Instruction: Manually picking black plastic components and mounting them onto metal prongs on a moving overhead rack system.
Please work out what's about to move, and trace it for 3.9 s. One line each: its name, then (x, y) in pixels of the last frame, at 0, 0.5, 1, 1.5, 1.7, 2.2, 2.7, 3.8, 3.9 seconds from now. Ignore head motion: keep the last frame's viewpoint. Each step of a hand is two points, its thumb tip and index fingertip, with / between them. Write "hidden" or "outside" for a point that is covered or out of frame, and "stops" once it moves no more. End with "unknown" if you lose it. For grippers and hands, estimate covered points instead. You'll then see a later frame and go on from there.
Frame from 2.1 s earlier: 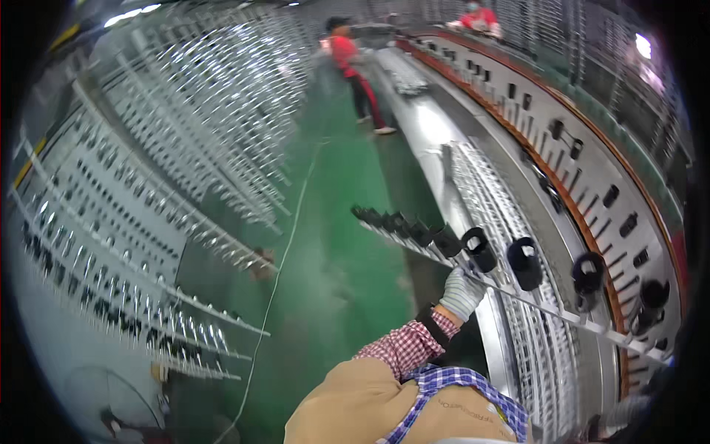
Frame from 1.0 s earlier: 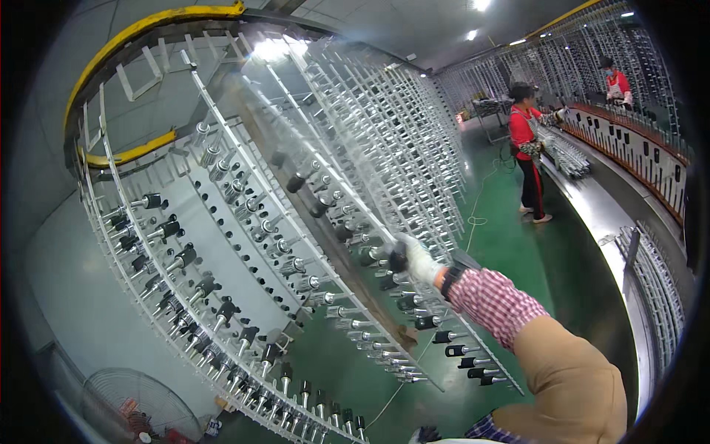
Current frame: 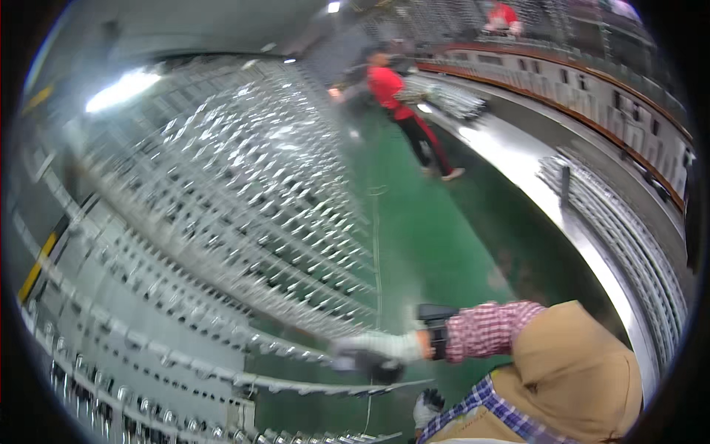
long metal pronged rack: hidden (619, 239) (588, 239) (595, 242) (609, 268) (617, 290) (608, 266) (604, 280) (609, 284)
black plastic component: (377, 366) (622, 257) (606, 279) (592, 290) (616, 320) (629, 323) (637, 339) (647, 259) (650, 271)
black plastic component: hidden hidden hidden hidden hidden hidden hidden (636, 128) (625, 105)
left hand: (421, 390)/(429, 389) (524, 216)/(524, 222) (545, 172)/(552, 170) (537, 171)/(542, 170) (534, 151)/(539, 152) (508, 160)/(515, 159) (524, 163)/(527, 159) (638, 139)/(634, 131) (635, 124)/(632, 122)
right hand: (356, 351)/(350, 349) (606, 243)/(599, 249) (600, 258)/(591, 266) (595, 270)/(592, 275) (621, 297)/(619, 298) (629, 297)/(626, 293) (632, 314)/(629, 312) (638, 233)/(629, 239) (641, 244)/(635, 250)

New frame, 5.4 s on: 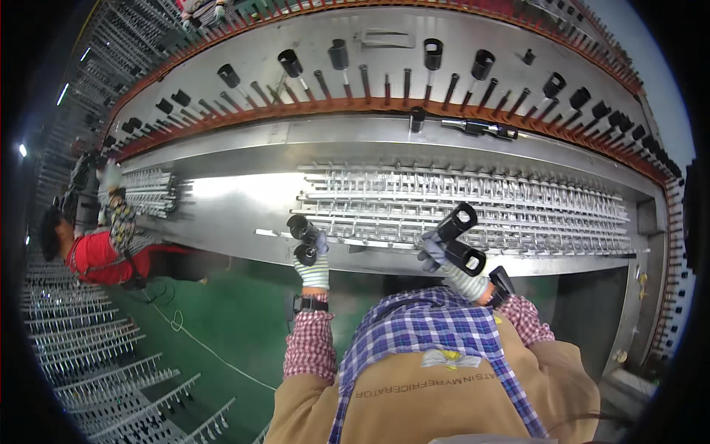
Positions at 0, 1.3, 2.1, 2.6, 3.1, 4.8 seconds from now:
long metal pronged rack: (444, 251) (492, 240) (507, 257) (550, 239) (550, 239) (559, 253)
black plastic component: (466, 259) (448, 223) (474, 232) hidden hidden (507, 221)
black plastic component: (305, 254) (325, 208) (384, 205) stops
black plastic component: (301, 228) (307, 209) stops
black plastic component: (457, 221) (515, 222) stops
black plastic component: hidden hidden hidden (420, 66) (532, 100) (523, 273)
black plastic component: hidden hidden hidden hidden (538, 91) (553, 228)
left hand: (312, 238)/(307, 232) (351, 224)/(342, 211) (352, 196)/(347, 180) (437, 78)/(422, 83) (541, 112)/(531, 110) (545, 265)/(541, 255)
right hand: (434, 251)/(428, 247) (437, 236)/(445, 232) (464, 246)/(461, 236) (551, 212)/(540, 202) (593, 178)/(588, 172) (575, 247)/(568, 247)

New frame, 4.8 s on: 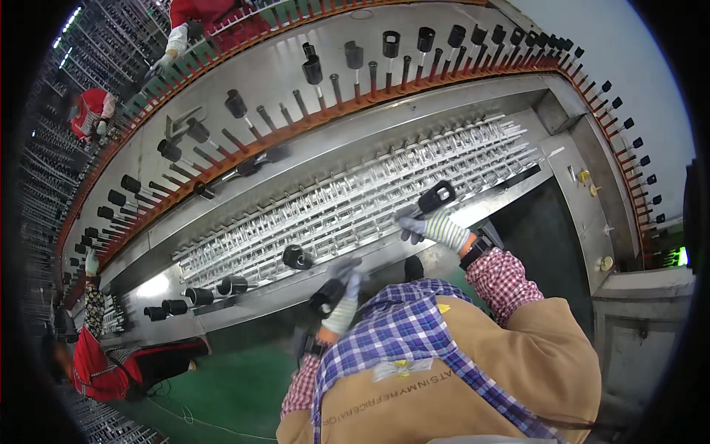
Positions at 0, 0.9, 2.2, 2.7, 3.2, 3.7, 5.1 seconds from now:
long metal pronged rack: (377, 246) (408, 218) hidden (430, 215) (447, 200) (440, 201) (457, 203)
black plastic component: (327, 296) (361, 205) stops
black plastic component: (436, 196) (413, 189) (413, 189) (413, 189) (413, 189) (413, 189) hidden
black plastic component: hidden hidden (393, 42) (431, 206) (443, 169) stops
black plastic component: hidden hidden (426, 49) (473, 200) (508, 178) (474, 168) (484, 152)
black plastic component: hidden hidden hidden (511, 85) (527, 135) (506, 154) (515, 142)
left hand: (356, 273)/(351, 262) (343, 173)/(344, 182) (398, 85)/(408, 62) (425, 216)/(415, 218) (478, 199)/(460, 190) (453, 208)/(452, 189) (458, 191)/(453, 197)
right hand: (403, 223)/(402, 227) (440, 206)/(436, 204) (488, 69)/(489, 69) (491, 112)/(489, 122) (504, 163)/(502, 172) (497, 179)/(491, 175) (536, 139)/(530, 142)

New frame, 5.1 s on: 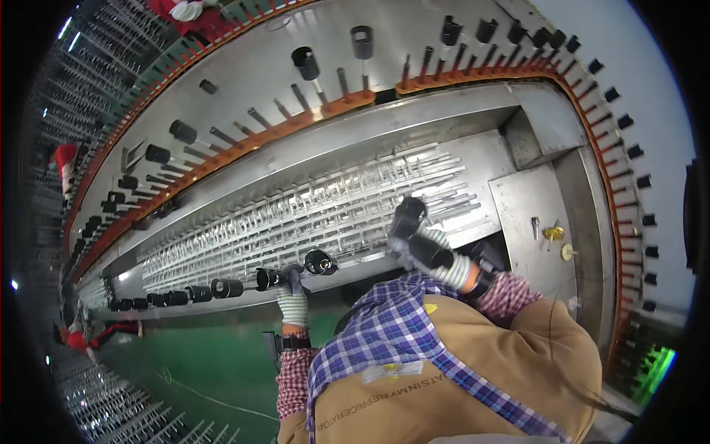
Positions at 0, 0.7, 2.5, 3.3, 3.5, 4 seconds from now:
long metal pronged rack: (302, 277) (288, 274) (177, 384) outside outside hidden
black plastic component: (158, 300) (158, 300) (243, 430) hidden hidden hidden
black plastic component: (125, 304) (125, 304) (253, 433) hidden hidden hidden
black plastic component: (140, 303) (140, 303) (250, 430) hidden hidden hidden
black plastic component: (199, 293) (199, 293) (220, 431) hidden hidden hidden
black plastic component: (176, 297) (176, 297) (231, 428) hidden hidden hidden
black plastic component: (226, 289) (226, 289) (206, 429) hidden hidden hidden
black plastic component: (267, 279) (267, 279) (186, 433) hidden hidden hidden
black plastic component: (321, 262) (321, 262) (160, 430) hidden hidden hidden
black plastic component: (408, 216) (441, 205) (120, 415) hidden hidden hidden
black plastic component: (430, 251) (434, 243) (205, 401) outside outside (159, 345)
left hand: (295, 271)/(299, 271) (283, 289)/(280, 275) (238, 395)/(232, 393) (294, 423)/(287, 421) (282, 415)/(276, 412) (210, 375)/(212, 370)
right hand: (416, 215)/(403, 219) (420, 235)/(419, 230) (194, 411)/(202, 414) outside outside (159, 350)/(162, 351)

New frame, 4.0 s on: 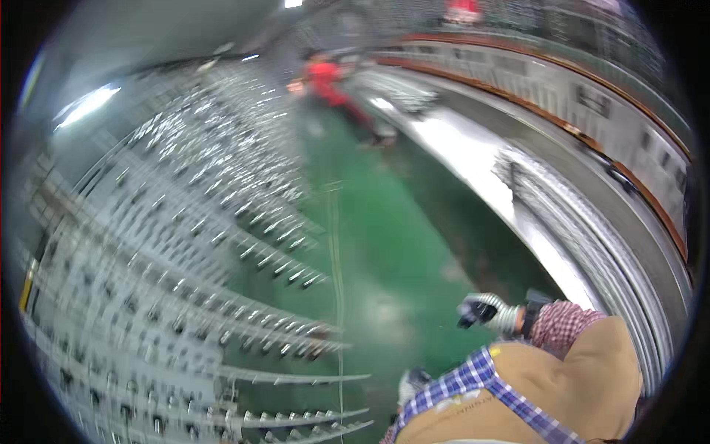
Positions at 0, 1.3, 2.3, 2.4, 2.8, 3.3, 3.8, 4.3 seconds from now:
long metal pronged rack: hidden (553, 246) (588, 273) (584, 260) (575, 236) (546, 138) (566, 193) (560, 197)
black plastic component: (477, 313) (587, 267) (607, 304) (607, 305) (623, 325) (596, 164) (605, 230) (674, 212)
black plastic component: hidden hidden hidden hidden hidden (530, 69) (559, 107) (535, 134)
left hand: (414, 369)/(422, 368) (501, 182)/(508, 175) (463, 143)/(467, 141) (467, 140)/(471, 136) (492, 153)/(495, 151) (528, 82)/(528, 82) (574, 116)/(576, 114) (556, 150)/(561, 150)
right hand: (468, 314)/(460, 314) (578, 248)/(569, 256) (604, 280)/(600, 276) (600, 283)/(597, 283) (622, 303)/(618, 304) (579, 154)/(569, 164) (591, 206)/(591, 209) (674, 205)/(674, 199)

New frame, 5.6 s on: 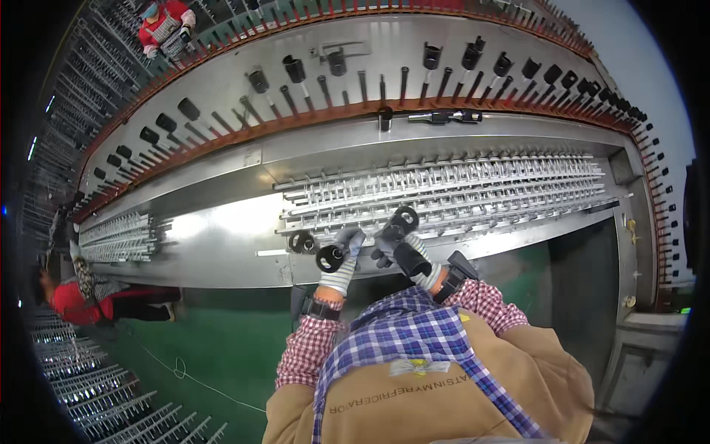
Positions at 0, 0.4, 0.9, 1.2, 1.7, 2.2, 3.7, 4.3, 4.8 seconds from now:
long metal pronged rack: (444, 236) (447, 240) (455, 234) (457, 234) (453, 236) (471, 236) (443, 226) stops
black plastic component: (412, 261) (392, 263) (425, 248) (423, 240) (433, 212) hidden (437, 197) (437, 197) hidden
black plastic component: (330, 259) (343, 242) (378, 211) (377, 201) (377, 201) (377, 201) (377, 201) (377, 201) hidden
black plastic component: (402, 222) (370, 242) (410, 210) (406, 219) (406, 219) (406, 219) (406, 219) (406, 219) hidden
black plastic component: hidden hidden hidden hidden hidden (328, 64) (423, 237) (458, 198) hidden
black plastic component: hidden hidden hidden hidden hidden hidden (414, 209) (435, 197) hidden
black plastic component: hidden hidden hidden hidden hidden hidden (514, 207) (485, 196) hidden
left hand: (360, 239)/(354, 231) (363, 244)/(355, 232) (381, 236)/(363, 231) (381, 230)/(360, 226) (328, 217)/(331, 210) (355, 72)/(350, 79) (425, 227)/(416, 233) (474, 215)/(463, 208) (522, 94)/(511, 88)
right hand: (393, 231)/(379, 231) (397, 236)/(386, 228) (413, 222)/(400, 222) (413, 237)/(406, 220) (419, 231)/(414, 229) (506, 174)/(496, 172) (500, 217)/(494, 211) (492, 215)/(488, 202) (564, 163)/(554, 160)

